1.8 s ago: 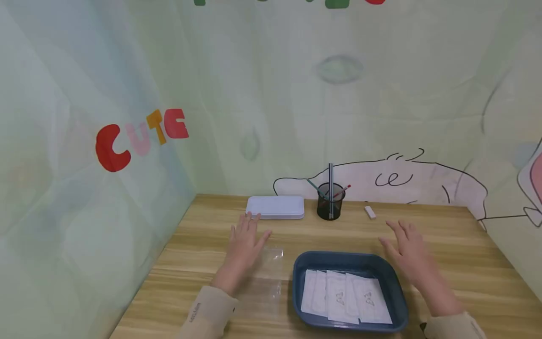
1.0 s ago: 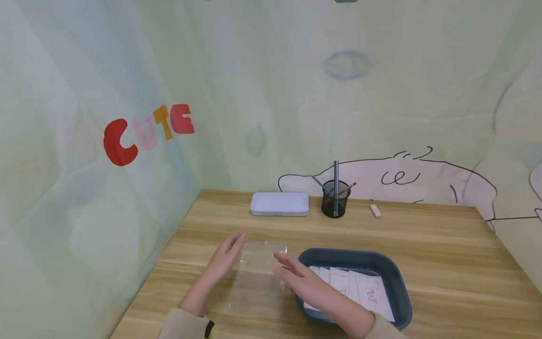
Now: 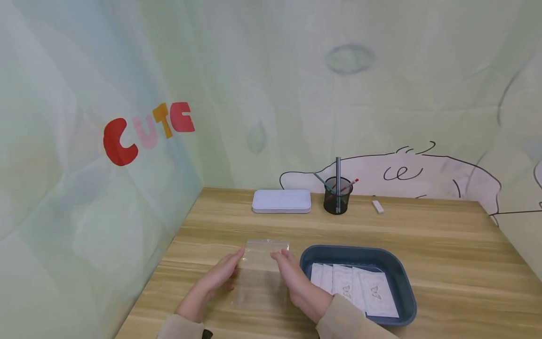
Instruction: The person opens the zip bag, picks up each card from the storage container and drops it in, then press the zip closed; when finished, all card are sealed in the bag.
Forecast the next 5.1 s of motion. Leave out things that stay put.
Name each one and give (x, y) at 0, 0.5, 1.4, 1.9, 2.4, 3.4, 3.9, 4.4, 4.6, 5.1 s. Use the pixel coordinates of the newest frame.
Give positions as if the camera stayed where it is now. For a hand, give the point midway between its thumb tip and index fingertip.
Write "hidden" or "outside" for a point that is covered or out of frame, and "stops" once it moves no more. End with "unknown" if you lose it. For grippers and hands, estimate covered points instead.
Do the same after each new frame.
clear plastic zip bag: (262, 274) (260, 274) (266, 255) (295, 247) (311, 253) (317, 246) (317, 252) (323, 255) (323, 255) (325, 259)
left hand: (231, 251) (230, 251) (241, 240) (267, 231) (283, 234) (313, 255) (308, 262) (309, 267) stops
right hand: (267, 250) (269, 253) (281, 237) (325, 228) (327, 253) (317, 257) (314, 258) (315, 266) stops

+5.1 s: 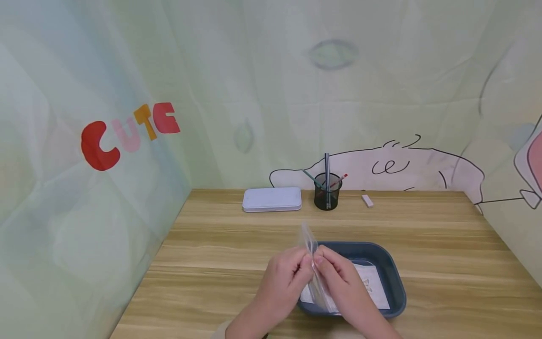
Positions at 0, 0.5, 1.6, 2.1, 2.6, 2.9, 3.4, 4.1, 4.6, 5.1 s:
clear plastic zip bag: (310, 259) (305, 256) (295, 250) (298, 258) (282, 252) (278, 250) (275, 249) (255, 246) (251, 251) (251, 256)
left hand: (296, 267) (293, 266) (302, 265) (301, 263) (299, 254) (297, 255) (293, 252) (269, 244) (264, 250) (264, 253)
right hand: (305, 262) (304, 259) (303, 255) (294, 262) (293, 262) (293, 263) (294, 256) (338, 264) (353, 282) (345, 284)

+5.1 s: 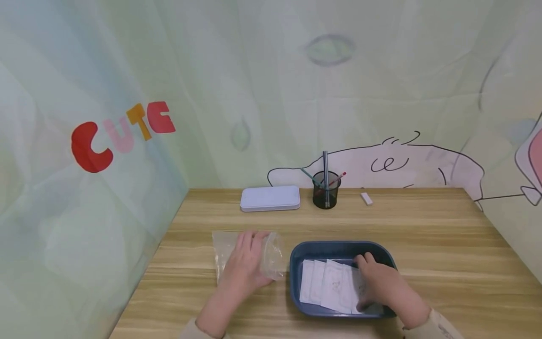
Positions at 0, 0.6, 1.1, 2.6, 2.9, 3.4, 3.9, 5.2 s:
clear plastic zip bag: (249, 257) (251, 257) (250, 254) (260, 247) (261, 247) (263, 248) (263, 247) (256, 248)
white butterfly card: (362, 290) (365, 291) (362, 287) (293, 246) (287, 248) (286, 252) hidden hidden
left hand: (263, 254) (264, 256) (264, 253) (278, 244) (280, 244) (282, 245) (281, 245) (271, 245)
right hand: (344, 284) (347, 270) (349, 270) (298, 242) (286, 244) (278, 247) (289, 246) (344, 274)

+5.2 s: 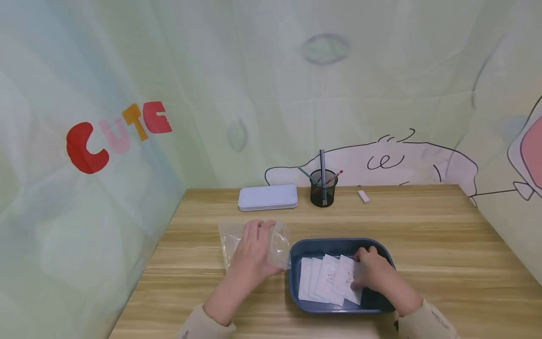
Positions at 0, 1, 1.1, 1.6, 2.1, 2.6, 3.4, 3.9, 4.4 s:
white butterfly card: (349, 279) (350, 274) (348, 268) (334, 238) (313, 240) (306, 240) (297, 244) (291, 245) (289, 249)
right hand: (342, 271) (348, 260) (347, 257) (342, 238) (322, 239) (312, 239) (300, 241) (291, 241) (278, 249)

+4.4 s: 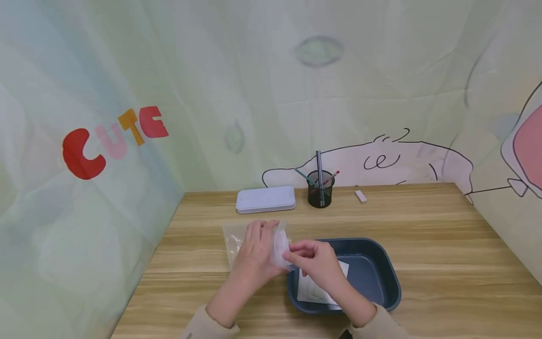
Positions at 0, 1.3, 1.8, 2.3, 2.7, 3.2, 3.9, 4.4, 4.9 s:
white butterfly card: (331, 292) (331, 292) (329, 280) (329, 273) (330, 274) (331, 273) (317, 239) (300, 241) (292, 243)
right hand: (276, 250) (331, 276) (332, 279) (332, 271) (333, 262) (337, 266) (332, 246) (314, 246) (299, 250)

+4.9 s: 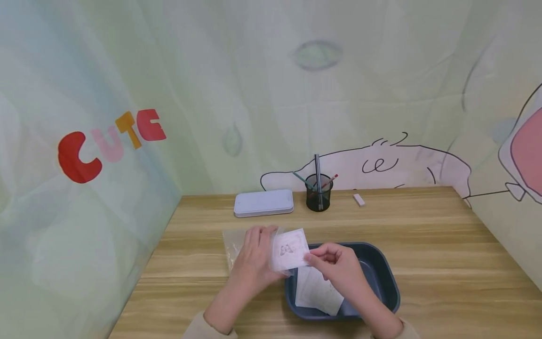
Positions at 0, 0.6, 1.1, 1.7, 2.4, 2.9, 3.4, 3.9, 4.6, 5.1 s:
white butterfly card: (328, 293) (328, 293) (328, 293) (328, 293) (331, 292) (330, 293) (332, 292) (333, 286) (319, 248) (302, 253)
right hand: (297, 254) (286, 255) (279, 257) (303, 262) (330, 286) (330, 287) (331, 282) (334, 271) (330, 246) (316, 248)

